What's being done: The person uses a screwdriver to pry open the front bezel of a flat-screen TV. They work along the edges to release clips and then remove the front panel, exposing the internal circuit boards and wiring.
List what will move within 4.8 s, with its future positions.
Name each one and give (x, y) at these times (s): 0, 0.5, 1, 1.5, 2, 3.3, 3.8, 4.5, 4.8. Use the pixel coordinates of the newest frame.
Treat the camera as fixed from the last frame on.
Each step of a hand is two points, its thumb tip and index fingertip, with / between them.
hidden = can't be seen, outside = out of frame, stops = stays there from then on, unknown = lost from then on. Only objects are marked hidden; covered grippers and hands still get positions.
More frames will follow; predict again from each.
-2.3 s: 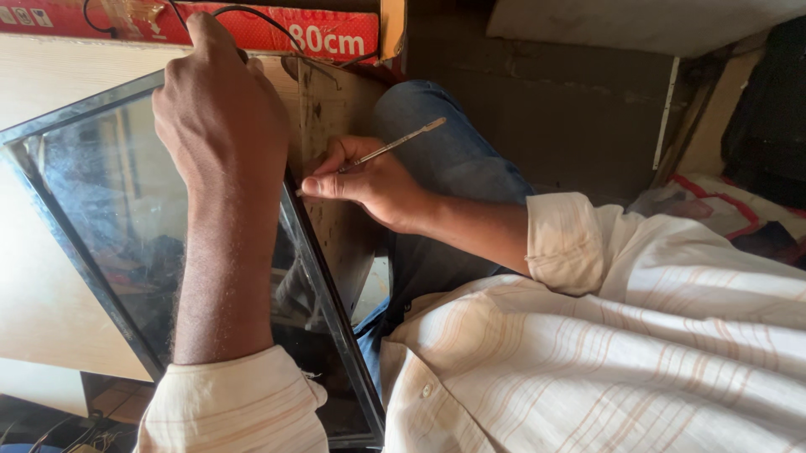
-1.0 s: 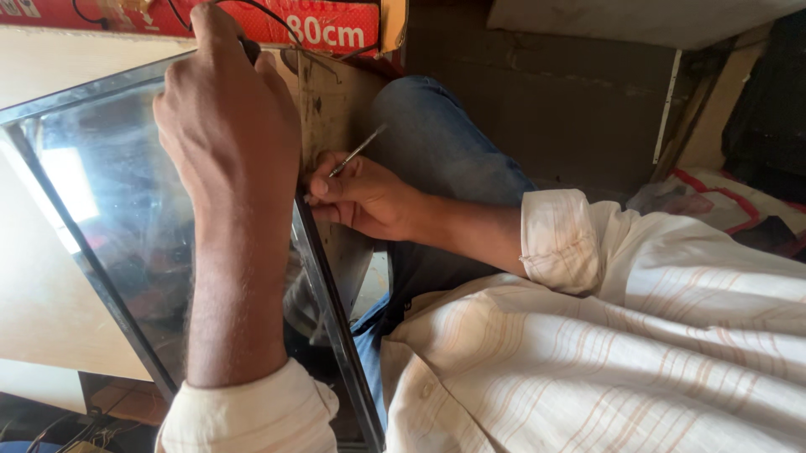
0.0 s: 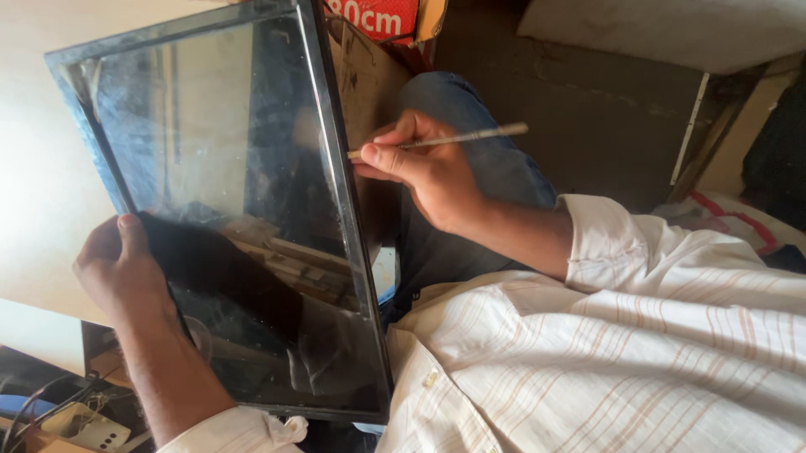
thin metal pry tool: (438, 141) (399, 134) (419, 140) (435, 155) (425, 129) (436, 130) (418, 110) (430, 105) (428, 101)
black plastic TV bezel: (349, 208) (341, 211) (356, 222) (355, 224) (362, 199) (352, 198) (345, 201) (350, 195) (347, 205)
glossy LCD screen panel: (233, 214) (255, 202) (261, 208) (262, 213) (290, 200) (251, 199) (256, 208) (278, 205) (231, 210)
left hand: (126, 212)/(132, 210) (158, 213)/(170, 207) (172, 214)/(178, 209) (183, 218)/(188, 214) (323, 51)/outside (331, 114)/outside (319, 40)/(292, 1) (325, 25)/outside (138, 156)/(76, 156)
right hand: (382, 149)/(391, 146) (371, 154)/(372, 147) (388, 159)/(391, 150) (387, 180)/(398, 172) (388, 146)/(389, 142) (360, 161)/(372, 151) (372, 137)/(370, 135) (381, 108)/(383, 107) (377, 108)/(381, 105)

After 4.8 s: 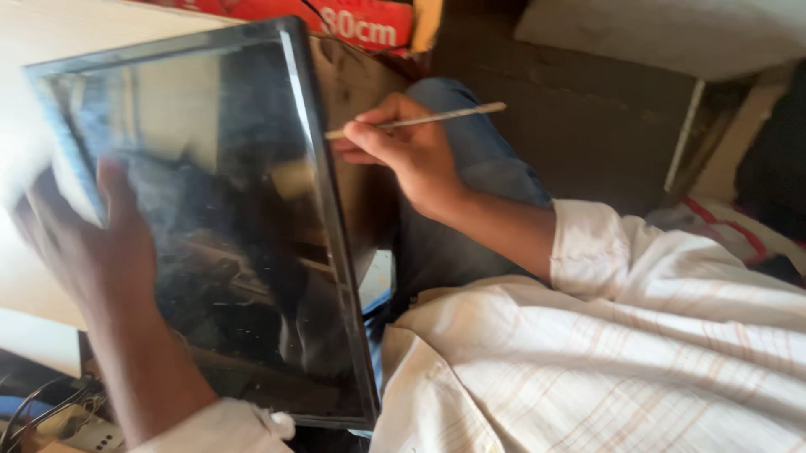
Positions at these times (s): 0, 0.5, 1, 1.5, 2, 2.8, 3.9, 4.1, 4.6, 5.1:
thin metal pry tool: (416, 121) (410, 112) (425, 154) (408, 140) (380, 138) (483, 83) (428, 128) (410, 128) (374, 124) (439, 116)
black plastic TV bezel: (335, 220) (341, 209) (349, 225) (346, 224) (353, 220) (396, 220) (336, 333) (320, 317) (296, 305) (286, 321)
glossy LCD screen panel: (214, 226) (223, 225) (226, 238) (228, 234) (234, 230) (294, 233) (236, 307) (222, 298) (197, 298) (192, 314)
left hand: (115, 175)/(50, 175) (107, 265)/(131, 250) (114, 269)/(143, 248) (125, 267)/(139, 247) (133, 261)/(156, 246) (154, 265)/(138, 252) (226, 439)/(187, 411) (198, 421)/(170, 386) (297, 335)/(270, 323) (288, 342)/(271, 332)
right hand: (363, 128)/(368, 124) (353, 119)/(353, 117) (370, 159)/(380, 157) (364, 149)/(370, 150) (354, 156)/(351, 165) (436, 109)/(440, 105) (353, 125)/(324, 75) (322, 117)/(289, 77) (301, 122)/(267, 87) (383, 90)/(355, 33)

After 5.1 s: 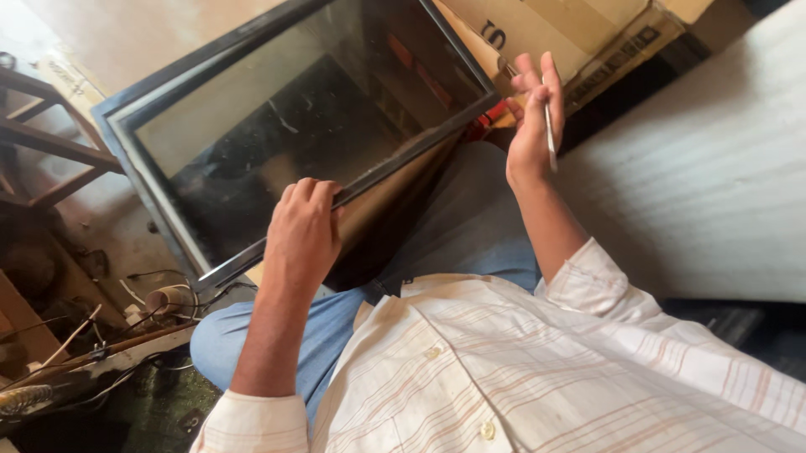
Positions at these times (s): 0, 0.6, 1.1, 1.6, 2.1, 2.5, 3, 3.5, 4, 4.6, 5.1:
thin metal pry tool: (548, 123) (478, 162) (486, 152) (493, 158) (491, 172) (483, 182) (492, 162) (501, 166) (476, 166) (481, 172) (466, 158)
black plastic TV bezel: (355, 187) (380, 176) (407, 157) (415, 167) (419, 160) (418, 165) (421, 164) (426, 160) (425, 159) (425, 160) (429, 168)
glossy LCD screen panel: (305, 126) (314, 109) (330, 114) (343, 122) (343, 123) (344, 122) (347, 127) (343, 134) (346, 125) (353, 124) (360, 126)
left hand: (338, 207)/(337, 188) (367, 196)/(357, 188) (387, 185)/(387, 179) (398, 197)/(395, 190) (421, 176)/(399, 179) (423, 175)/(397, 182) (427, 174)/(404, 178) (428, 168)/(418, 156) (424, 169)/(420, 159) (425, 173)/(417, 163) (425, 185)/(418, 173)
right hand: (540, 84)/(535, 57) (461, 151)/(438, 149) (470, 137)/(447, 133) (477, 143)/(454, 139) (460, 148)/(466, 146) (451, 161)/(459, 161) (454, 154)/(462, 150) (458, 151)/(468, 148) (452, 154)/(453, 150) (449, 154)/(448, 157) (452, 157)/(449, 162)

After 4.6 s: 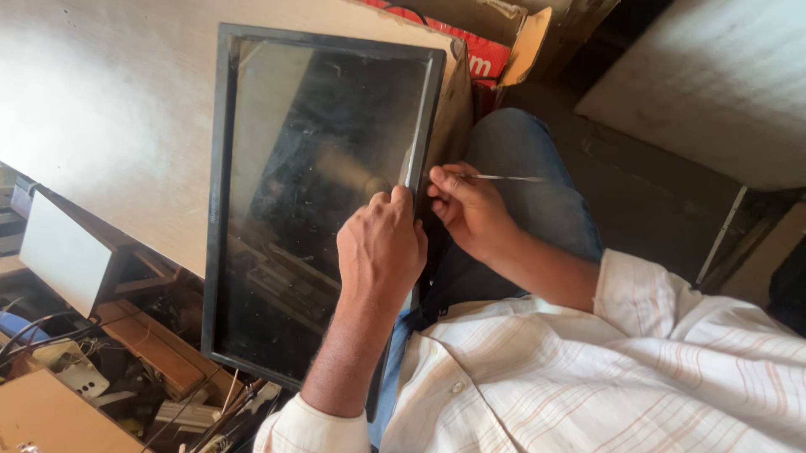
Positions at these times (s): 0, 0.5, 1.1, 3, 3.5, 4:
thin metal pry tool: (489, 177) (461, 175) (517, 154) (546, 159) (567, 157) (578, 233)
black plastic TV bezel: (409, 208) (417, 215) (364, 207) hidden hidden hidden
glossy LCD screen panel: (317, 211) (324, 212) (321, 221) (338, 171) (330, 166) (331, 168)
black TV rear casing with circuit boards: hidden hidden (321, 228) (339, 176) (332, 171) (330, 173)
left hand: (415, 221)/(401, 216) (419, 236)/(406, 227) (376, 218)/(347, 225) unknown
right hand: (443, 173)/(444, 174) (443, 183)/(444, 185) (481, 149)/(478, 148) (467, 157)/(458, 145) (496, 134)/(478, 107) (501, 214)/(489, 180)

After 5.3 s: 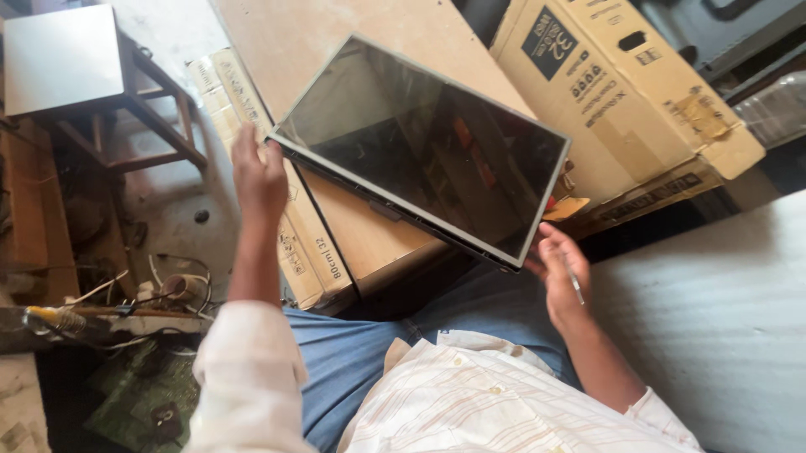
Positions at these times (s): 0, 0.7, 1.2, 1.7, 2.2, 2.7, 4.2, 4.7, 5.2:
thin metal pry tool: (572, 277) (583, 233) (574, 237) (573, 233) (581, 214) (583, 209) (570, 223) (566, 225) (580, 213)
black TV rear casing with circuit boards: (418, 156) (422, 166) (424, 168) (432, 168) (448, 164) (450, 175) stops
left hand: (273, 131)/(247, 109) (312, 257)/(290, 241) (311, 269)/(290, 251) (308, 261)/(288, 246) (304, 256)/(280, 228) (309, 258)/(281, 230) (279, 223)/(291, 229) (281, 222)/(296, 228) (277, 209)/(293, 208)
right hand: (547, 242)/(542, 224) (563, 208)/(568, 191) (567, 207)/(571, 198) (562, 204)/(570, 196) (571, 186)/(580, 189) (569, 185)/(577, 184) (559, 195)/(570, 189) (561, 198)/(566, 186) (576, 185)/(581, 172)

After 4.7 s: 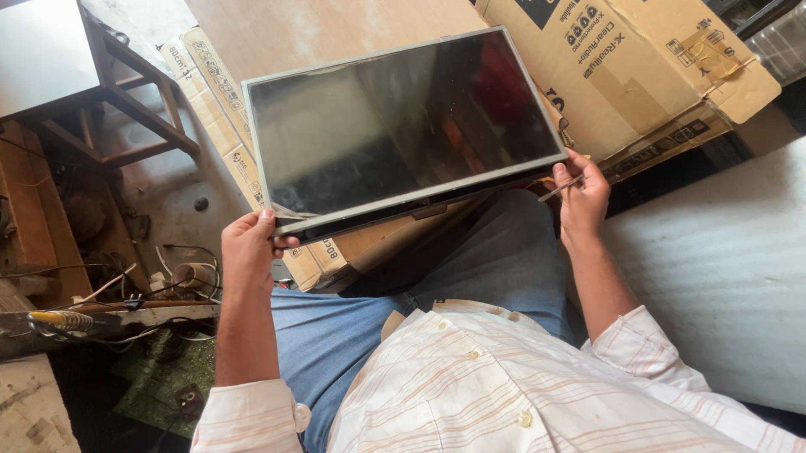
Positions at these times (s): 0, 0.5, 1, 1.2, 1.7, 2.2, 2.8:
thin metal pry tool: (562, 187) (575, 174) (625, 143) (646, 129) (665, 79) (685, 39) (736, 1)
glossy LCD screen panel: (397, 126) (405, 121) (409, 115) (404, 119) (406, 102) (408, 79) (420, 45)
left hand: (267, 209)/(283, 214) (259, 197)/(276, 194) (252, 188)/(271, 185) (259, 177)/(272, 187) (244, 146)/(265, 159) (221, 120)/(257, 121) (177, 85)/(206, 83)
right hand: (555, 159)/(561, 145) (569, 144)/(575, 129) (598, 101)/(585, 100) (599, 86)/(585, 99) (596, 59)/(587, 70) (622, 12)/(595, 18) outside

